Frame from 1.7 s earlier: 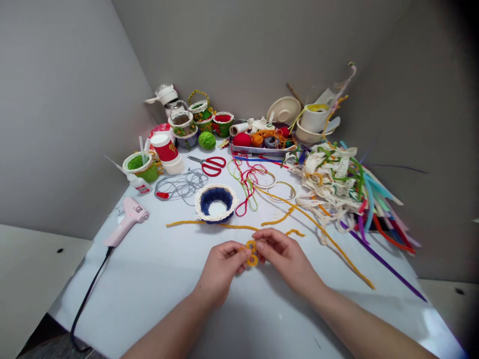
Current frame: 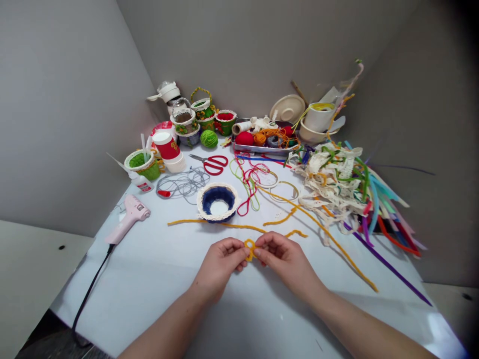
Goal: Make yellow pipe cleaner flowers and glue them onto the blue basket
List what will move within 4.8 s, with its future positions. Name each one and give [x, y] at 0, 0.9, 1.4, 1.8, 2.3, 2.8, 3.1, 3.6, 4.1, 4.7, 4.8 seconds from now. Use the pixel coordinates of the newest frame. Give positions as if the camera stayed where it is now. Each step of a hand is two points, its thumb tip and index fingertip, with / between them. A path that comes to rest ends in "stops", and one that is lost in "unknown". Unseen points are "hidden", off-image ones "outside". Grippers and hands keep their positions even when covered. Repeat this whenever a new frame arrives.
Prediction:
looped yellow pipe cleaner flower: [250, 250] [251, 250] [256, 251] [257, 256] [254, 252] [252, 250] [253, 250] [256, 257] stops
left hand: [252, 249]/[247, 253] [254, 249]/[248, 256] [256, 252]/[252, 257] [255, 253]/[251, 260] [256, 255]/[251, 259] [255, 250]/[250, 254] [255, 251]/[250, 252] [258, 258]/[255, 260] stops
right hand: [254, 250]/[257, 250] [257, 251]/[254, 240] [257, 248]/[261, 251] [258, 252]/[258, 251] [257, 247]/[258, 246] [258, 249]/[261, 257] [262, 252]/[261, 260] [256, 251]/[255, 255] [255, 249]/[256, 254] [259, 242]/[251, 243] [257, 248]/[253, 249]

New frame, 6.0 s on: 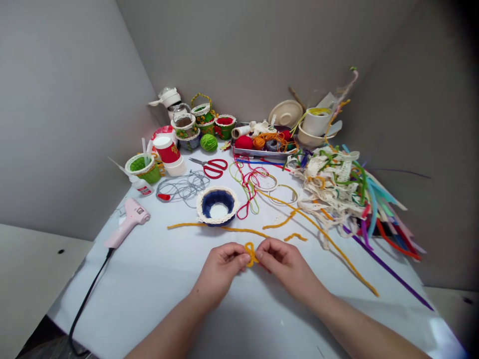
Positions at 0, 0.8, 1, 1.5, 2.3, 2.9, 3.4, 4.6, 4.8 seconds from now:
looped yellow pipe cleaner flower: [251, 254] [251, 255] [251, 255] [249, 253] [250, 255] [253, 251] [261, 267] [248, 254] [247, 257]
left hand: [252, 256]/[251, 260] [251, 256]/[253, 265] [251, 253]/[250, 261] [249, 251]/[248, 256] [249, 256]/[251, 259] [256, 252]/[252, 258] [261, 268]/[257, 274] [252, 251]/[249, 257] [251, 255]/[248, 263]
right hand: [255, 252]/[260, 262] [258, 254]/[263, 267] [258, 252]/[260, 262] [261, 262]/[251, 252] [256, 256]/[255, 260] [256, 251]/[262, 262] [258, 258]/[260, 262] [254, 251]/[256, 253] [256, 257]/[255, 260]

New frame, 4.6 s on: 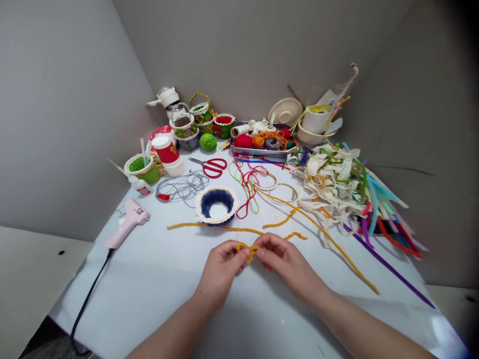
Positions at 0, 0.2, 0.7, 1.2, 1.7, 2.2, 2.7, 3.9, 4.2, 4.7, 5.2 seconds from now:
looped yellow pipe cleaner flower: [248, 252] [247, 256] [249, 248] [253, 257] [253, 263] [253, 266] [251, 253] [256, 261] [256, 266] [256, 253] [256, 262]
left hand: [252, 250]/[249, 256] [251, 254]/[248, 261] [253, 251]/[250, 258] [260, 263]/[257, 262] [256, 263]/[255, 272] [255, 265]/[253, 273] [255, 253]/[251, 262] [260, 260]/[255, 262] [262, 263]/[257, 268] [253, 251]/[254, 257] [254, 252]/[253, 259]
right hand: [254, 250]/[255, 252] [256, 256]/[255, 259] [259, 248]/[258, 250] [256, 250]/[257, 252] [256, 255]/[254, 253] [257, 264]/[255, 261] [260, 246]/[257, 244] [255, 255]/[257, 257] [254, 256]/[258, 263] [258, 245]/[264, 252] [255, 251]/[260, 259]

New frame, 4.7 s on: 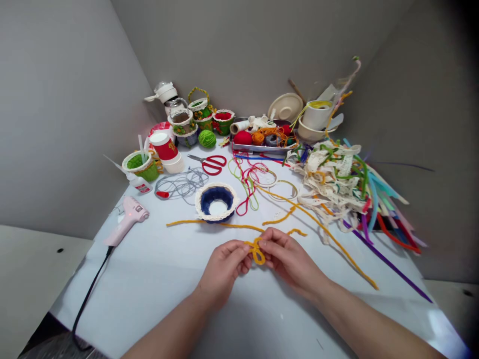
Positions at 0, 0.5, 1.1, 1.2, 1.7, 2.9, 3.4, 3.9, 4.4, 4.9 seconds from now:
left hand: [253, 247]/[254, 254] [254, 249]/[253, 256] [259, 254]/[251, 240] [260, 257]/[251, 241] [258, 256]/[250, 246] [251, 245]/[244, 247] [257, 255]/[246, 255] [253, 247]/[247, 252] [251, 246]/[244, 252] [252, 248]/[241, 234]
right hand: [258, 242]/[264, 249] [255, 248]/[259, 255] [258, 241]/[261, 248] [258, 242]/[260, 249] [255, 246]/[260, 252] [258, 245]/[259, 248] [258, 247]/[261, 252] [260, 250]/[256, 254] [260, 252]/[253, 253] [261, 247]/[258, 246]

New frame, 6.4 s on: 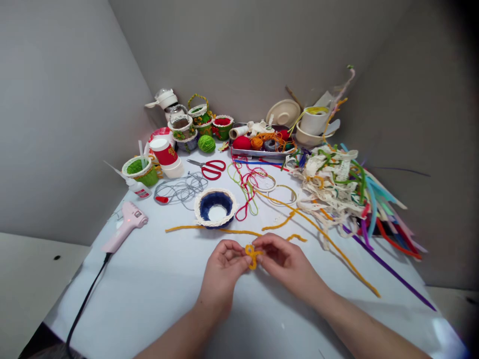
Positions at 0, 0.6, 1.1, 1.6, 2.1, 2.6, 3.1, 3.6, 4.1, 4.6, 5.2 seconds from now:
left hand: [253, 256]/[240, 251] [251, 257]/[238, 252] [251, 257]/[236, 253] [250, 260]/[239, 260] [253, 256]/[250, 254] [255, 261]/[250, 261] [256, 265]/[255, 270] [249, 258]/[248, 260] [256, 264]/[255, 267] [253, 258]/[251, 263] [254, 258]/[248, 260]
right hand: [259, 256]/[255, 250] [260, 262]/[251, 260] [259, 262]/[252, 262] [254, 260]/[259, 267] [259, 255]/[261, 260] [255, 259]/[256, 261] [255, 263]/[256, 264] [257, 254]/[258, 257] [256, 260]/[255, 263] stops

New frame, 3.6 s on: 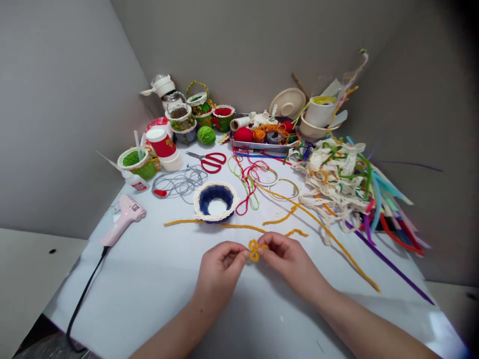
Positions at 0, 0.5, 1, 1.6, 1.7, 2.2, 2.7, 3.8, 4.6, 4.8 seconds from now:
left hand: [250, 253]/[249, 255] [257, 260]/[256, 262] [254, 253]/[252, 258] [255, 254]/[249, 255] [255, 254]/[249, 255] [250, 251]/[247, 255] [244, 242]/[248, 244] [254, 264]/[249, 272] [253, 249]/[252, 252] [252, 247]/[251, 254]
right hand: [258, 250]/[259, 252] [257, 256]/[255, 258] [258, 250]/[257, 255] [258, 254]/[256, 259] [258, 254]/[256, 259] [255, 252]/[258, 262] [259, 240]/[257, 253] [255, 258]/[258, 265] [253, 251]/[254, 251] [255, 250]/[256, 254]

